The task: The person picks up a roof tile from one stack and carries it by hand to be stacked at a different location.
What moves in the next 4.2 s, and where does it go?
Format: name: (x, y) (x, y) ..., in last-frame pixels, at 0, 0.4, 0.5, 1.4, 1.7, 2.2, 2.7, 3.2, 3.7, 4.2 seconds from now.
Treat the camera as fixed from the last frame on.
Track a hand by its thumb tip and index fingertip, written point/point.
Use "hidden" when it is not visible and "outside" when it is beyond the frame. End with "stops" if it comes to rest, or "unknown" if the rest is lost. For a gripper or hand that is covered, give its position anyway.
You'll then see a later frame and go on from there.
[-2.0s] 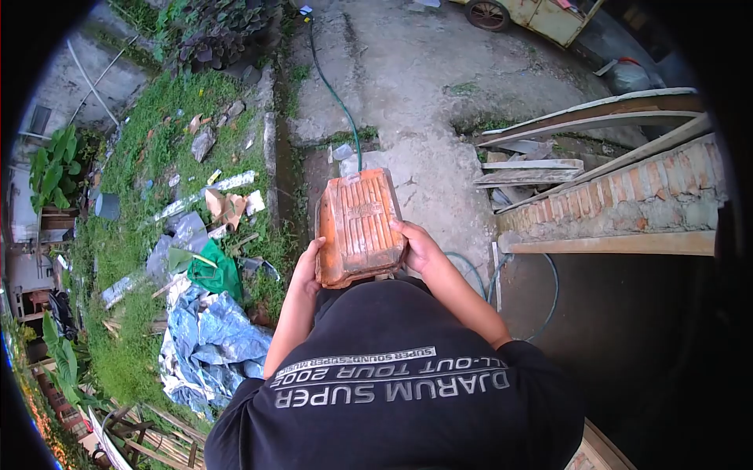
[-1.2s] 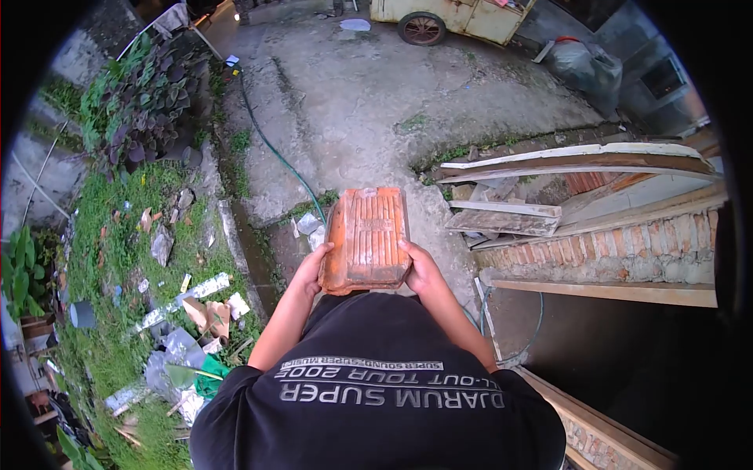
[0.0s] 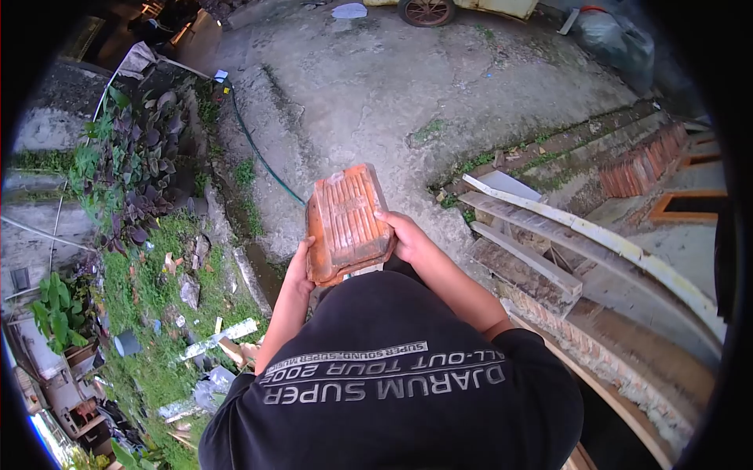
small stack of terracotta roof tiles: (348, 221) (350, 180) (349, 164) (329, 52) (322, 36) (324, 3) outside outside outside outside
left hand: (314, 237)/(329, 237) (308, 194)/(324, 196) (313, 176)/(328, 179) (301, 59)/(314, 66) (294, 44)/(307, 51) (300, 9)/(309, 16) outside outside outside outside
right hand: (380, 212)/(369, 216) (381, 168)/(368, 174) (385, 155)/(373, 161) (356, 42)/(349, 49) (345, 25)/(338, 32) outside/(337, 1) outside outside outside outside

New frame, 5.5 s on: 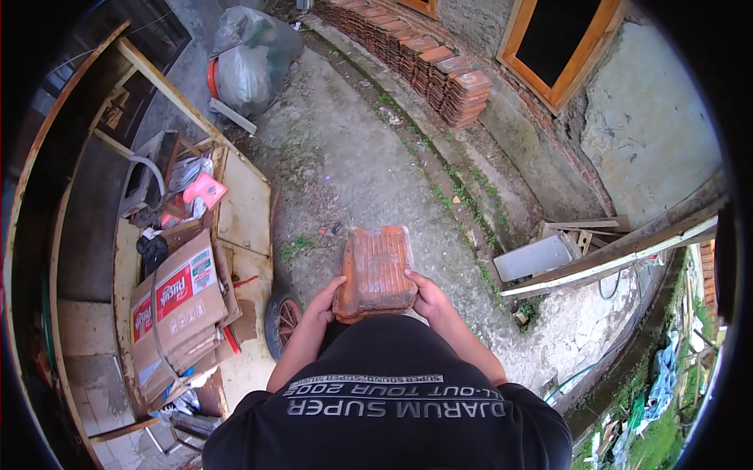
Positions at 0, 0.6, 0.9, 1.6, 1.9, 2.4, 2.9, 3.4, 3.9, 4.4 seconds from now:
small stack of terracotta roof tiles: (375, 271) (350, 175) (338, 156) (318, 104) (329, 79) (352, 59) (350, 36) (333, 31) (325, 24) (330, 14)
left hand: (345, 277)/(357, 278) (321, 176)/(333, 184) (308, 161)/(319, 169) (291, 117)/(301, 123) (305, 85)/(312, 94) (329, 60)/(337, 69) (333, 36)/(340, 45) (316, 34)/(324, 40) (310, 28)/(315, 34) (318, 16)/(324, 21)
right hand: (408, 272)/(396, 271) (378, 175)/(371, 179) (363, 149)/(354, 156) (339, 92)/(332, 100) (352, 72)/(345, 80) (374, 54)/(367, 60) (369, 31)/(365, 38) (349, 23)/(346, 30) (340, 17)/(336, 23) (344, 6)/(340, 12)

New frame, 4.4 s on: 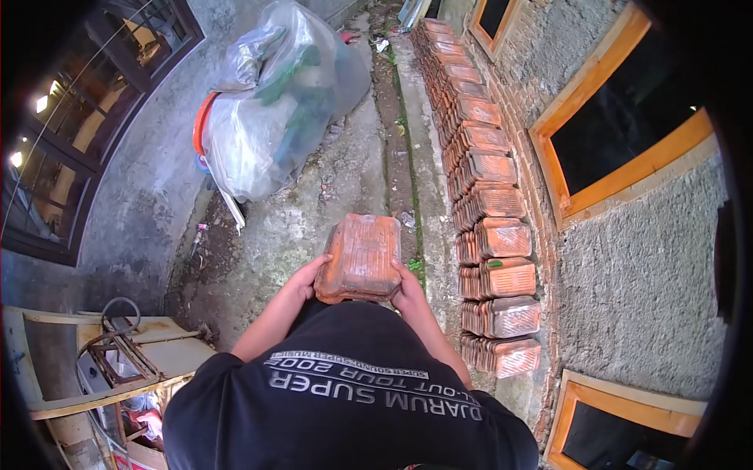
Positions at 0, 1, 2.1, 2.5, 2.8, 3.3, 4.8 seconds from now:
small stack of terracotta roof tiles: (360, 257) (373, 147) (365, 65) (378, 48) (388, 47) (385, 29) (403, 2)
left hand: (332, 256)/(344, 260) (350, 145)/(358, 155) (345, 66)/(350, 74) (359, 47)/(366, 54) (373, 46)/(379, 52) (372, 27)/(377, 33) (393, 1)/(396, 7)
right hand: (395, 261)/(382, 258) (398, 148)/(391, 153) (382, 59)/(374, 66) (397, 46)/(390, 51) (406, 44)/(401, 49) (402, 26)/(397, 31) outside/(409, 3)

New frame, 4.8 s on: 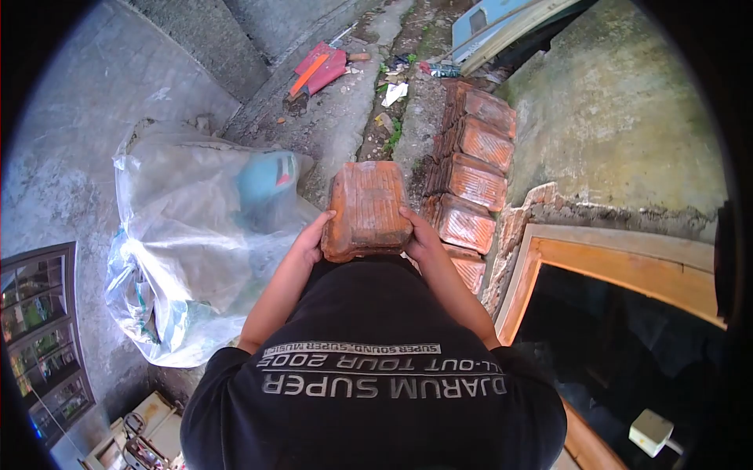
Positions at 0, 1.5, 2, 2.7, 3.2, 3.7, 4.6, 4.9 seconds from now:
small stack of terracotta roof tiles: (367, 209) (307, 56) (312, 24) outside outside outside (457, 1) (468, 10)
left hand: (334, 212)/(346, 216) (280, 59)/(291, 68) (286, 26)/(293, 38) outside outside outside outside outside/(453, 5)
right hand: (403, 208)/(388, 206) (329, 48)/(323, 54) (330, 18)/(322, 25) outside outside outside (460, 8)/(455, 9) (469, 18)/(462, 19)

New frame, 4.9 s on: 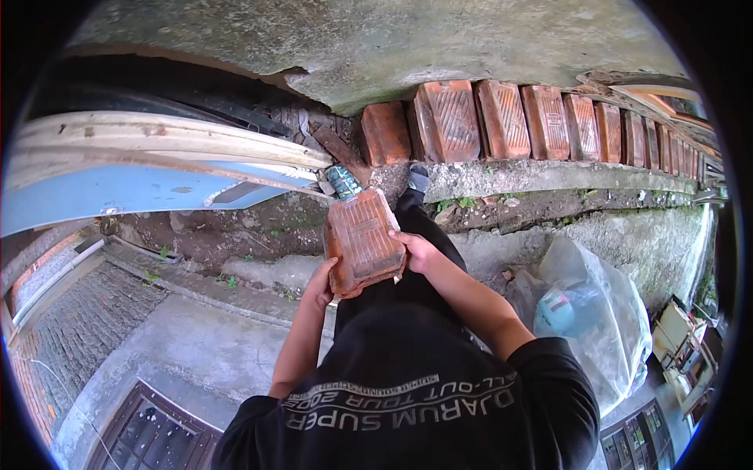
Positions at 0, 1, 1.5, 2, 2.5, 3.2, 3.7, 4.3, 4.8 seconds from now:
small stack of terracotta roof tiles: (365, 240) (382, 129) (380, 130) (383, 128) (381, 135) stops
left hand: (337, 258)/(346, 256) (368, 150)/(367, 146) (365, 152)/(361, 147) (369, 149)/(360, 144) (328, 253)/(319, 247) (291, 317)/(284, 305) (299, 334)/(297, 323) (301, 331)/(296, 314) (327, 315)/(323, 300)
right hand: (392, 233)/(383, 236) (407, 151)/(403, 145) (412, 154)/(403, 149) (414, 157)/(408, 153) (421, 198)/(418, 196) (458, 328)/(461, 325) (443, 320)/(453, 306) (440, 353)/(450, 350) (489, 312)/(495, 304)

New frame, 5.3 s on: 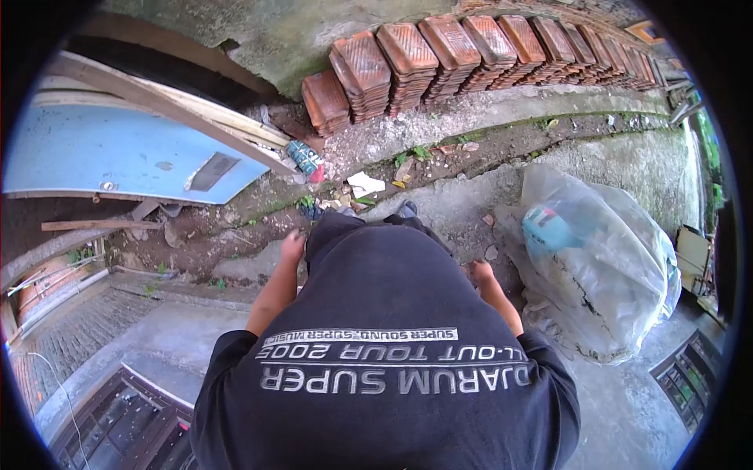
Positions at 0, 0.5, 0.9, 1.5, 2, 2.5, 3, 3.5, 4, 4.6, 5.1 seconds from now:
left hand: (305, 235)/(298, 228) (308, 225)/(308, 220) (319, 205)/(321, 202) (373, 179)/(369, 179) (458, 133)/(452, 122) (427, 135)/(419, 139) (524, 65)/(517, 65) (564, 44)/(558, 45) (576, 58)/(571, 58) (657, 114)/(652, 111) (628, 101)/(621, 100)
right hand: (466, 264)/(467, 264) (448, 278)/(448, 275) (443, 286)/(444, 283) (470, 294)/(467, 294) (539, 244)/(538, 242) (479, 281)/(477, 286) (567, 189)/(563, 190) (606, 153)/(602, 156) (598, 174)/(594, 176) (655, 194)/(652, 194) (635, 203)/(633, 203)

